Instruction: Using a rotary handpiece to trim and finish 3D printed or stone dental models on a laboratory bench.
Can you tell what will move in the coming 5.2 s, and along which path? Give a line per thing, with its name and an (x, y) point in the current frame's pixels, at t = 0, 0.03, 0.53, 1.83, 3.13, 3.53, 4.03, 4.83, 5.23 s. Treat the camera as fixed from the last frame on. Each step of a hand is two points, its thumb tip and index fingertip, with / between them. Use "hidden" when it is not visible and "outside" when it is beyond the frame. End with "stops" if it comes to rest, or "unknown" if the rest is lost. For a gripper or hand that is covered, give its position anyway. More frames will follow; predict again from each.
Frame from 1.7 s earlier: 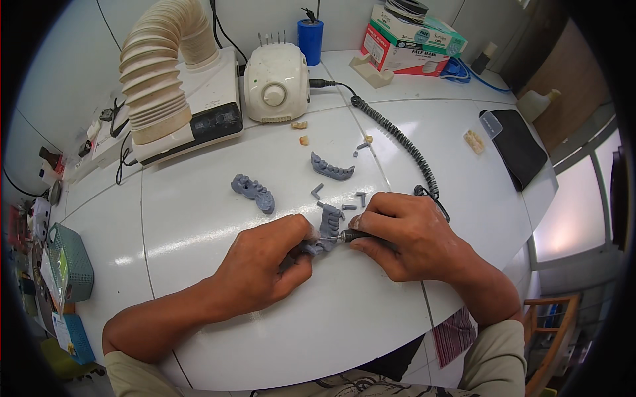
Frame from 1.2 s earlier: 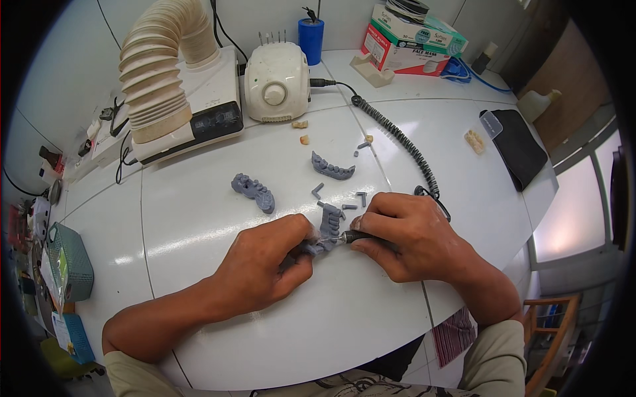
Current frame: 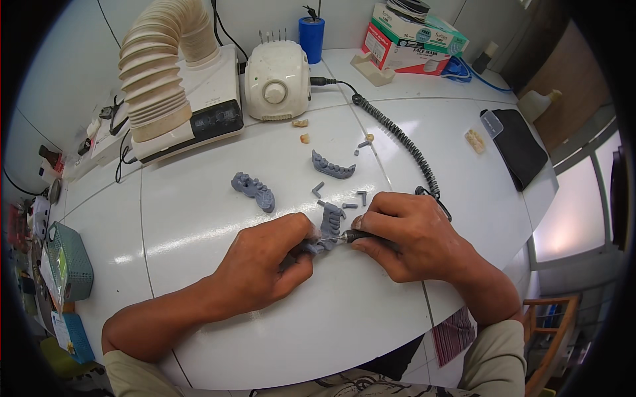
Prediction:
gray full-arch dental model: (327, 235) (327, 235) (327, 235) (314, 244) (313, 246) (314, 247) (314, 247) (317, 260) (314, 262)
black rotary handpiece: (362, 236) (362, 236) (360, 235) (391, 206) (360, 241) (360, 241) (362, 243) (365, 247) (364, 248)
left hand: (305, 261)/(302, 241) (305, 261)/(303, 241) (306, 262)/(302, 242) (308, 263)/(322, 227) (329, 283)/(310, 239) (327, 284)/(314, 234) (329, 286)/(312, 235) (334, 291)/(319, 227) (333, 290)/(309, 232)
right hand: (359, 246)/(366, 231) (358, 245)/(366, 231) (358, 245)/(366, 231) (379, 213)/(383, 203) (359, 249)/(360, 234) (359, 250)/(359, 233) unknown

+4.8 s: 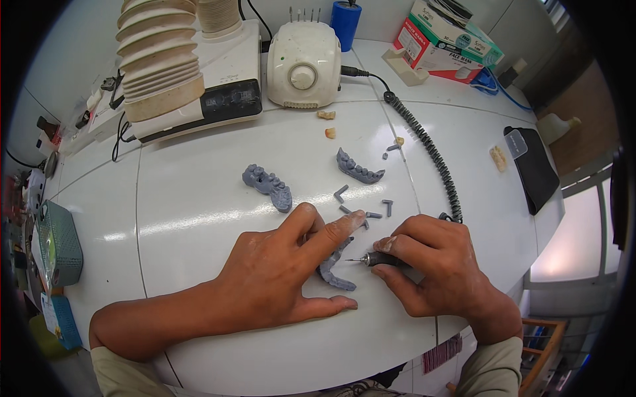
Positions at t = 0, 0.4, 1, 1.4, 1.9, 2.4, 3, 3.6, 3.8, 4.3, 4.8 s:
black rotary handpiece: (383, 259) (382, 260) (377, 264) (373, 265) stops
left hand: (344, 301)/(335, 233) (343, 301)/(324, 237) stops
right hand: (380, 269)/(386, 252) (380, 271)/(382, 252) (378, 274)/(370, 250) (376, 273)/(368, 253) (380, 270)/(366, 253) stops

